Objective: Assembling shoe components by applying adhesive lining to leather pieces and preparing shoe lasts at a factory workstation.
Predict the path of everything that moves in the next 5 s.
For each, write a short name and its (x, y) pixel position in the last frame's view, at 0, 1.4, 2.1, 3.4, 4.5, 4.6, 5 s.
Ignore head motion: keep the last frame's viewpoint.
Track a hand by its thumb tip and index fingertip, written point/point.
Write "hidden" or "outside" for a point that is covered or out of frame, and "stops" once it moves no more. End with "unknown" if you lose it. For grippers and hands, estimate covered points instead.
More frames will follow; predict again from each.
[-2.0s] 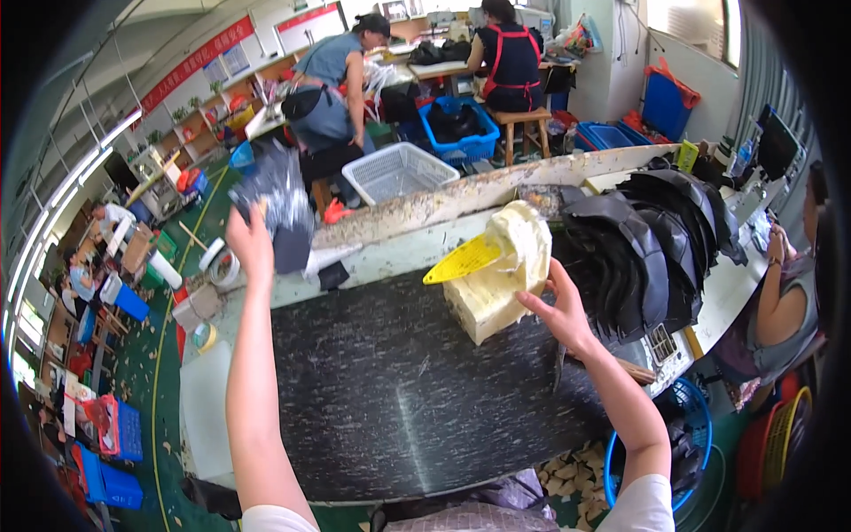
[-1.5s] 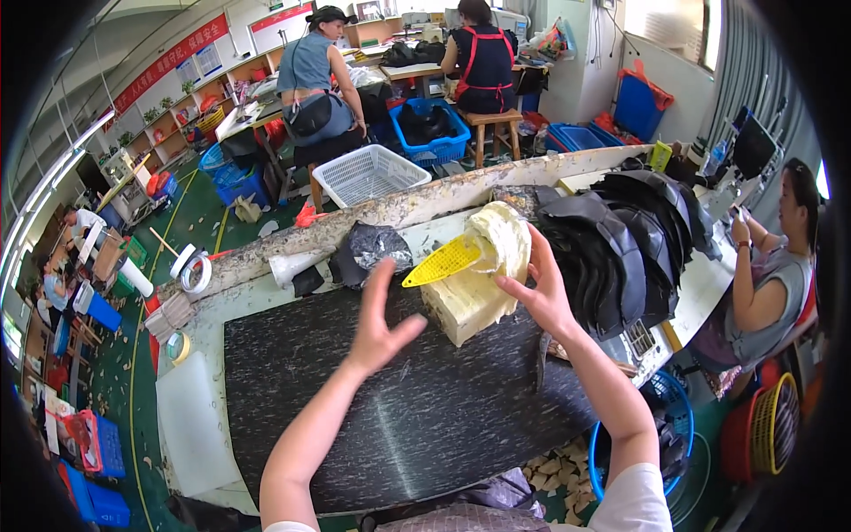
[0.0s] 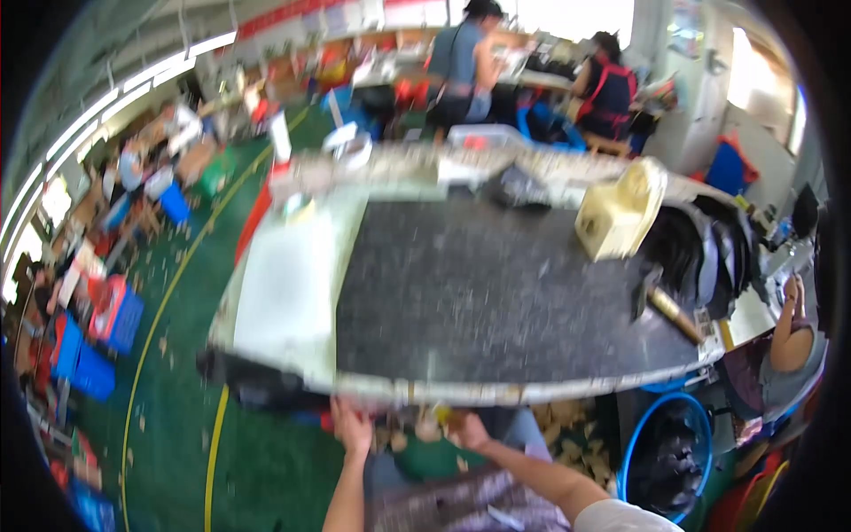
yellow glue brush: (444, 416) hidden hidden hidden (418, 422) (416, 424) (406, 433)
left hand: (360, 408)/(341, 393) (374, 395)/(371, 389) (381, 381)/(378, 374) (376, 377)/(374, 372) (352, 408)/(344, 404) (368, 409)/(364, 406) (411, 440)/(411, 433)
right hand: (446, 431)/(444, 423) (412, 412)/(406, 401) (400, 392)/(402, 385) (411, 369)/(412, 352) (420, 416)/(419, 413) (431, 419)/(430, 406) (412, 429)/(407, 432)

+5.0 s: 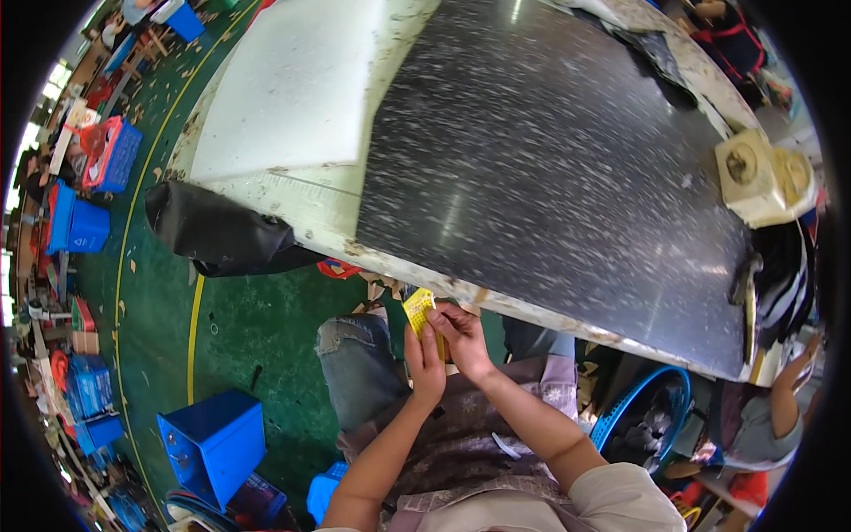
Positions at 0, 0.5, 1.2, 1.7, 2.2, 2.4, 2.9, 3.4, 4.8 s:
yellow glue brush: (422, 317) (497, 386) (536, 412) (542, 414) (452, 294) (452, 307) (449, 349) (529, 412) (545, 415)
left hand: (426, 327)/(427, 315) (489, 394)/(502, 382) (529, 424)/(539, 409) (530, 413)/(545, 417) (443, 294)/(440, 295) (386, 239)/(381, 220) (431, 357)/(456, 329) (527, 414)/(527, 376) (542, 424)/(542, 396)
right hand: (431, 313)/(422, 312) (515, 371)/(498, 380) (561, 390)/(557, 398) (563, 406)/(555, 413) (507, 400)/(506, 401) (513, 379)/(511, 373) (492, 381)/(486, 376) (557, 409)/(547, 396) (563, 395)/(555, 406)

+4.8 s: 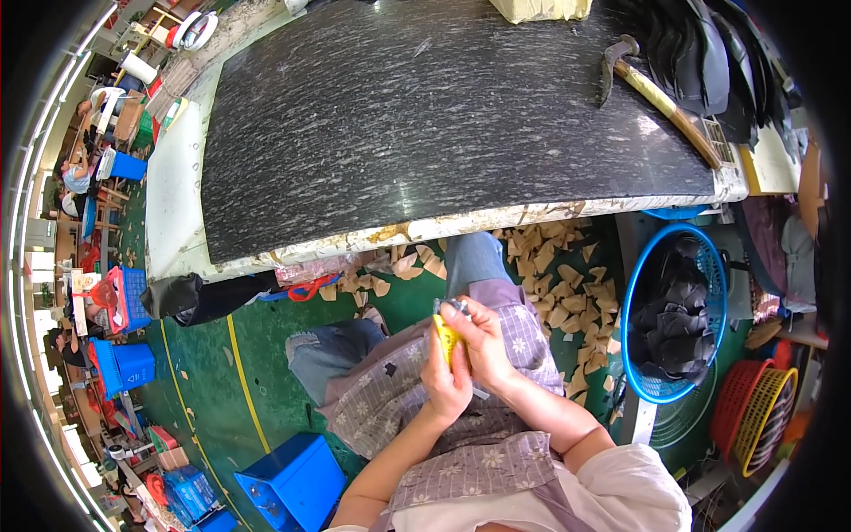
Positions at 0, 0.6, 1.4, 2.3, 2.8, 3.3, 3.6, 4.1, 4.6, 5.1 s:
yellow glue brush: (445, 335) (421, 320) hidden hidden (361, 284) (371, 286) (377, 287) (390, 289) (408, 307) (518, 279)
left hand: (456, 346)/(437, 318) (412, 325)/(404, 299) (303, 290)/(310, 279) (297, 269)/(304, 264) (325, 286)/(319, 278) (325, 290)/(337, 282) (321, 288)/(334, 280) (354, 284)/(371, 288) (346, 280)/(358, 280) (324, 278)/(330, 272)
right hand: (447, 308)/(446, 322) (428, 320)/(419, 313) (347, 295)/(348, 297) (342, 284)/(344, 275) (361, 291)/(367, 277) (342, 297)/(349, 291) (345, 307)/(354, 302) (389, 306)/(395, 276) (412, 331)/(404, 293) (507, 304)/(510, 267)

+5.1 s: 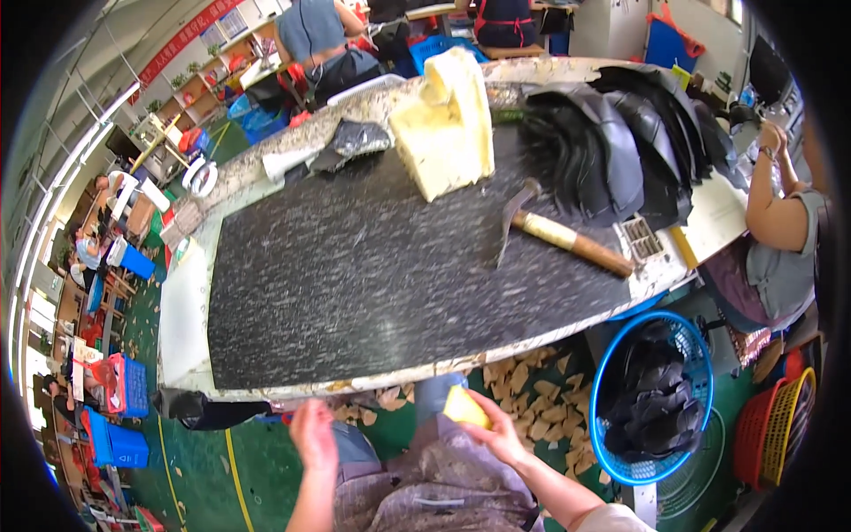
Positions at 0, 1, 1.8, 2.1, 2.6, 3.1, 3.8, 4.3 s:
crumpled black plastic sheet: (351, 144) (351, 144) (351, 144) (340, 154) stops
yellow glue brush: (464, 407) hidden (454, 299) (470, 296) (372, 204) stops
cream plastic glue container: (444, 130) (444, 130) (444, 130) (444, 130) (444, 130) (480, 105) (460, 213) (490, 213)
left hand: (308, 406)/(312, 402) (342, 436)/(343, 426) (363, 181)/(351, 150) (342, 186)/(334, 184) (337, 215)/(323, 178) (473, 153)/(410, 80) (459, 267)/(371, 189) (492, 282)/(405, 196)
right hand: (461, 427)/(465, 395) (543, 426)/(550, 424) (488, 328)/(476, 305) (492, 330)/(482, 303) (478, 197)/(488, 172) (508, 168)/(522, 139) (497, 290)/(511, 223) (519, 300)/(546, 239)

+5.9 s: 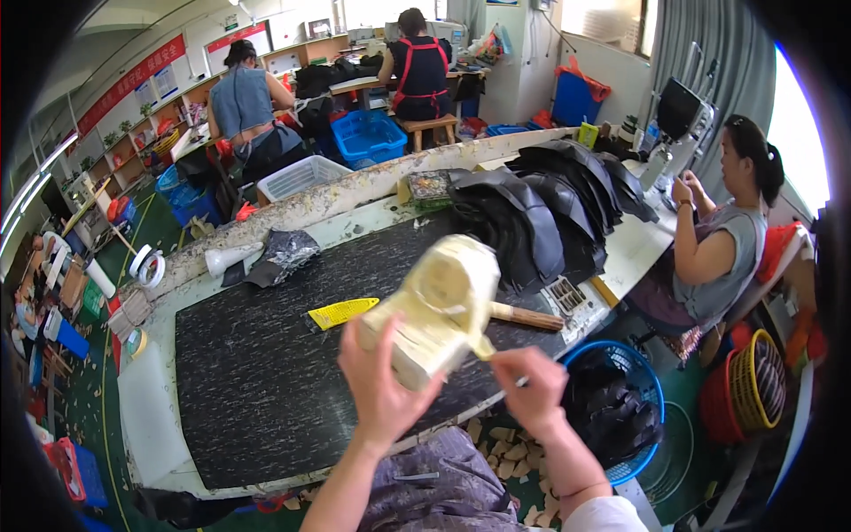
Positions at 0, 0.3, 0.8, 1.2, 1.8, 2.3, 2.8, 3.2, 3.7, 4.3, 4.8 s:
cream plastic glue container: (431, 313) (466, 329) (494, 399) (410, 363) (392, 353) (372, 352) (368, 381) (370, 392) (389, 422) (394, 428) (400, 411)
strip of masking tape: (484, 347) (521, 252) (341, 208) (583, 140) (521, 439) (516, 426) (509, 411) (515, 405) (494, 412) (459, 403) (483, 408)
left hand: (433, 370)/(386, 313) (439, 386)/(439, 328) (470, 441)/(511, 443) (382, 412)/(379, 365) (374, 403)/(343, 332) (351, 404)/(325, 330) (343, 424)/(311, 394) (350, 436)/(343, 428) (374, 471)/(390, 475) (383, 477)/(397, 477) (384, 458)/(405, 462)
right hand: (510, 351)/(513, 352) (520, 196)/(517, 190) outside (735, 62)/(711, 30) (454, 405)/(455, 373) (430, 404)/(428, 389) (510, 348)/(507, 355) (472, 364)/(486, 373) (410, 375)/(401, 370) (400, 385)/(397, 370) (428, 370)/(435, 369)

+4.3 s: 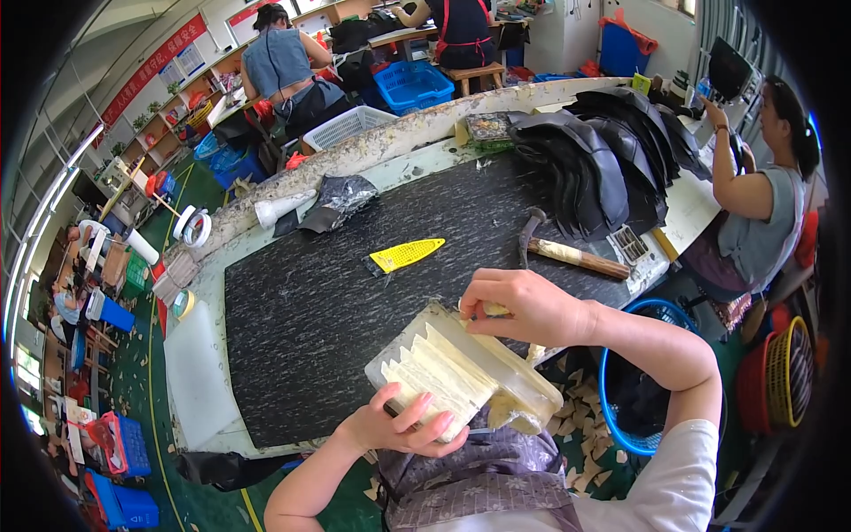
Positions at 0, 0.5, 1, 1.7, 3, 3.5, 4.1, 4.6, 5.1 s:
cream plastic glue container: (460, 376) (468, 358) (392, 309) (332, 337) (332, 337) (332, 337) (332, 337) (337, 320) (369, 329)
strip of masking tape: (532, 350) (557, 356) (526, 365) (597, 380) (566, 363) hidden hidden hidden hidden
left hand: (444, 430)/(460, 430) (446, 409)/(470, 413) (389, 366)/(351, 328) (390, 397)/(369, 400) (551, 344)/(560, 342) (529, 395)/(523, 401) (359, 431)/(305, 427) (372, 380)/(281, 332) (420, 378)/(377, 334)
right hand: (472, 329)/(469, 313) (503, 313)/(509, 313) (566, 392)/(567, 383) (609, 372)/(601, 349) (575, 373)/(578, 364) (572, 358)/(571, 355) (565, 334)/(568, 323) (569, 353)/(575, 339) (455, 298)/(449, 242)

